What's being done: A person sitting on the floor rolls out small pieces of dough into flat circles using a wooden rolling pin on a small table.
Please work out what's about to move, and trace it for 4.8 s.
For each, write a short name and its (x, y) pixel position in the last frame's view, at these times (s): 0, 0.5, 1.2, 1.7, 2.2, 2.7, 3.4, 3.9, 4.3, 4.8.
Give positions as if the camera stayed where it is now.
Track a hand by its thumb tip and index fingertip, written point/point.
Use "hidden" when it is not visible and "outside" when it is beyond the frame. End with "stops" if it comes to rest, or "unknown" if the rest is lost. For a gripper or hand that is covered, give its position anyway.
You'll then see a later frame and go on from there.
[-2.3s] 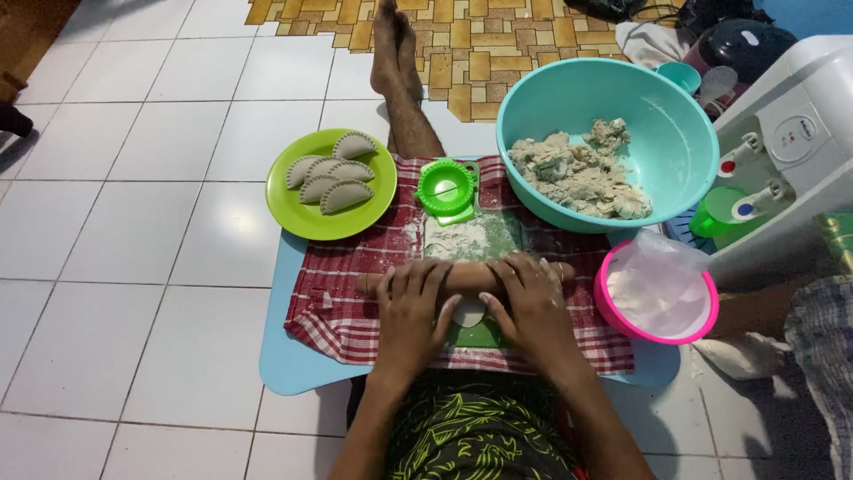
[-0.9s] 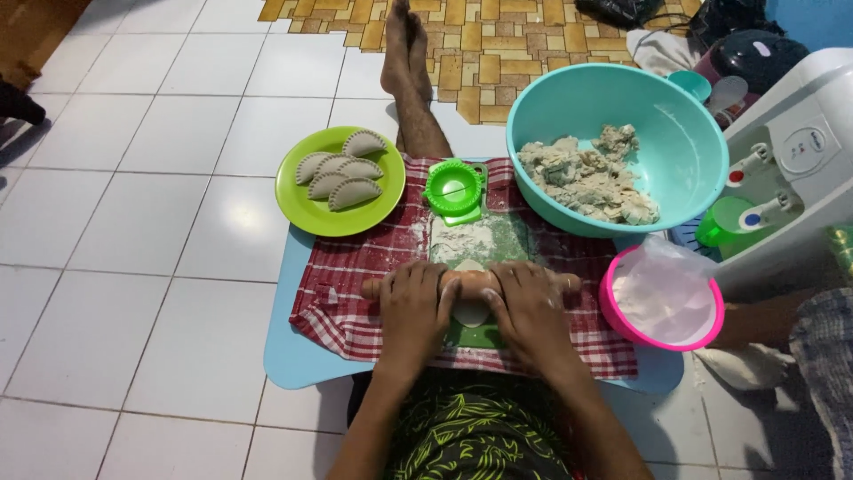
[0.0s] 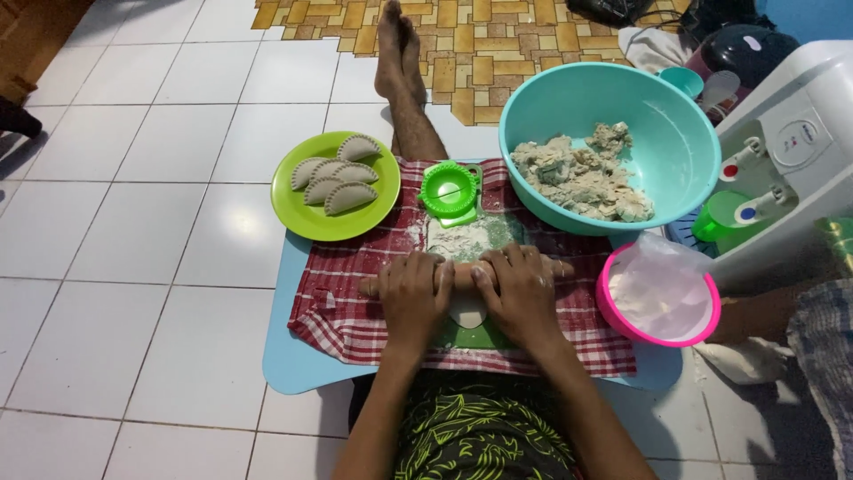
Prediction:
wooden rolling pin: (465, 277) (462, 266) (467, 291) (467, 284) (468, 298) (469, 295) (470, 312) (470, 314) (468, 305) (471, 301)
left hand: (453, 263)/(440, 263) (452, 242)/(437, 240) (462, 277)/(443, 275) (455, 264)/(439, 262) (461, 299)/(448, 283) (464, 289)/(449, 279) (464, 307)/(443, 296) (459, 305)/(452, 299) (461, 286)/(449, 288) (451, 282)/(444, 286)
right hand: (474, 271)/(484, 261) (474, 252)/(488, 242) (473, 289)/(486, 273) (473, 280)/(485, 265) (470, 310)/(482, 276) (479, 294)/(482, 273) (474, 330)/(491, 294) (476, 325)/(478, 298) (475, 303)/(479, 277) (492, 293)/(490, 284)

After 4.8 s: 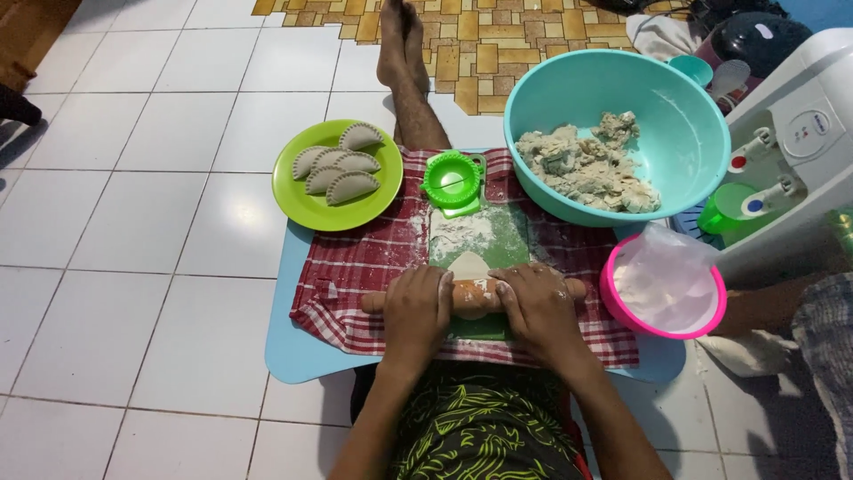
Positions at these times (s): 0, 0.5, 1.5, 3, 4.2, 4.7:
wooden rolling pin: (473, 295) (474, 316) (476, 288) (475, 280) (396, 267) (382, 270)
left hand: (453, 276)/(446, 279) (462, 313)/(446, 299) (465, 259)/(454, 242) (478, 275)/(463, 238) (413, 286)/(390, 254) (405, 279)/(375, 257)
right hand: (495, 286)/(493, 277) (502, 327)/(500, 293) (492, 265)/(496, 246) (496, 251)/(511, 262) (483, 269)/(489, 249) (469, 276)/(475, 254)

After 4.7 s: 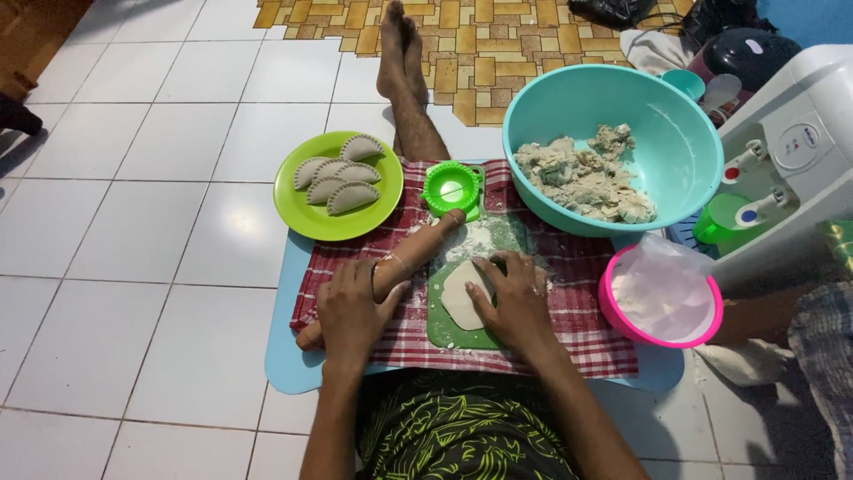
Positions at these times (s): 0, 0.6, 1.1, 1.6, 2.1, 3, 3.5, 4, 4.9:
left hand: (406, 288)/(376, 265) (455, 284)/(455, 264) (464, 278)/(465, 255) (463, 275)/(464, 253) (472, 278)/(466, 259) (470, 282)/(466, 260) (473, 279)/(465, 272) (472, 281)/(464, 273) (461, 292)/(466, 279)
right hand: (470, 284)/(476, 263) (474, 272)/(473, 262) (472, 270)/(469, 262) (472, 272)/(469, 258) (476, 269)/(470, 251) (477, 280)/(476, 268) (476, 283)/(477, 266) (476, 275)/(478, 271) (474, 295)/(477, 281)

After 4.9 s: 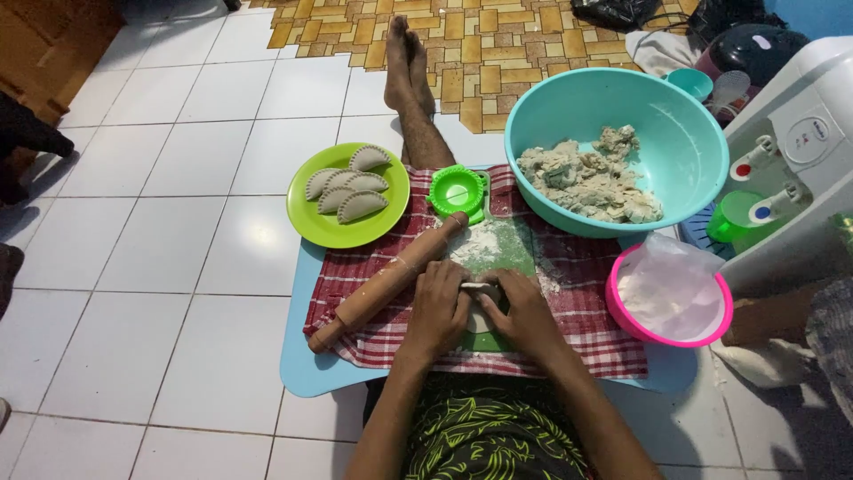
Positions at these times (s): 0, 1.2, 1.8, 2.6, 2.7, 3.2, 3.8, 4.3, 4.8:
small flat piece of dough: (477, 305) (478, 299) (490, 273) (451, 284) (451, 285) (451, 284) (443, 285) stops
left hand: (465, 296)/(470, 283) (468, 288)/(472, 294) (453, 277)/(456, 258) (445, 283)/(440, 262) (439, 278)/(439, 261) (437, 281)/(437, 259) (418, 278)/(424, 258) (417, 277)/(422, 256) (410, 286)/(416, 261)
right hand: (478, 298)/(481, 284) (488, 296)/(485, 274) (498, 274)/(498, 266) (487, 250)/(483, 234) (483, 251)/(481, 237) (476, 247)/(477, 236) (490, 262)/(491, 265) (483, 314)/(483, 280) (454, 344)/(469, 291)

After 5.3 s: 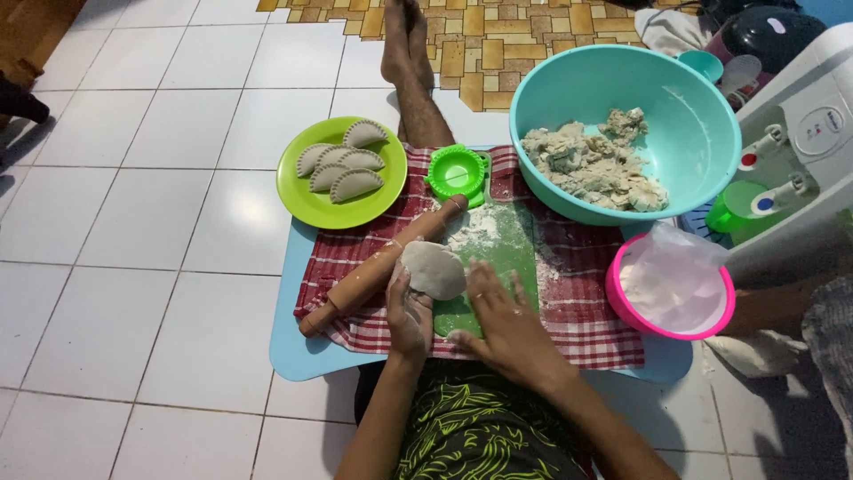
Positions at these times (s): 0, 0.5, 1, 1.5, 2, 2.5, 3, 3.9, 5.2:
wooden rolling pin: (384, 264) (384, 264) (384, 264) (384, 264) (384, 264) (384, 264) (394, 261) (388, 249) (476, 250)
small flat piece of dough: (433, 269) (432, 269) (432, 270) (431, 268) (438, 267) (471, 280) (490, 268) (481, 267) (481, 267)
left hand: (404, 268)/(411, 242) (405, 272)/(408, 246) (405, 274)/(408, 248) (402, 274)/(408, 248) (434, 274)/(424, 237) (455, 275)/(434, 233) (414, 268)/(393, 241) (403, 267)/(384, 227) (460, 215)/(433, 185)
right hand: (450, 328)/(467, 275) (464, 285)/(480, 239) (471, 302)/(482, 253) (477, 332)/(478, 280) (475, 300)/(474, 280) (497, 281)/(509, 259) (468, 294)/(474, 253) (489, 287)/(494, 245) (500, 224)/(504, 197)

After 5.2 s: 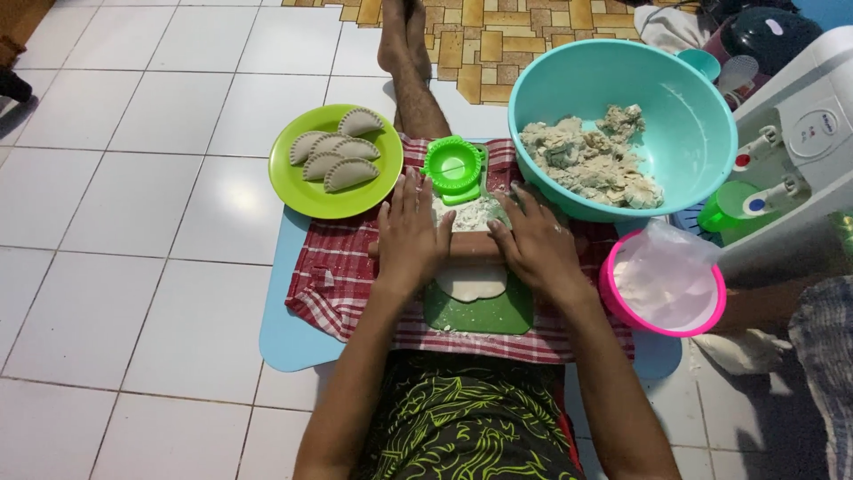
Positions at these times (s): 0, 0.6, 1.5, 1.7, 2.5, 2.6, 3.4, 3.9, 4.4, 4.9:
wooden rolling pin: (469, 248) (479, 279) (477, 283) (476, 279) (477, 281) (475, 279) (474, 244) (473, 244) (473, 245) (478, 277)
left hand: (453, 212)/(427, 181) (464, 288)/(434, 247) (461, 237)/(433, 203) (461, 233)/(432, 201) (469, 248)/(440, 220) (468, 243)/(440, 215) (453, 178)/(430, 158) (453, 180)/(431, 163) (453, 182)/(432, 165) (468, 241)/(441, 213)
right hand: (493, 222)/(499, 195) (497, 297)/(508, 251) (489, 244)/(499, 215) (488, 237)/(498, 212) (483, 262)/(485, 236) (482, 257)/(483, 232) (475, 187)/(481, 175) (475, 188)/(478, 179) (475, 193)/(480, 185) (484, 253)/(487, 231)

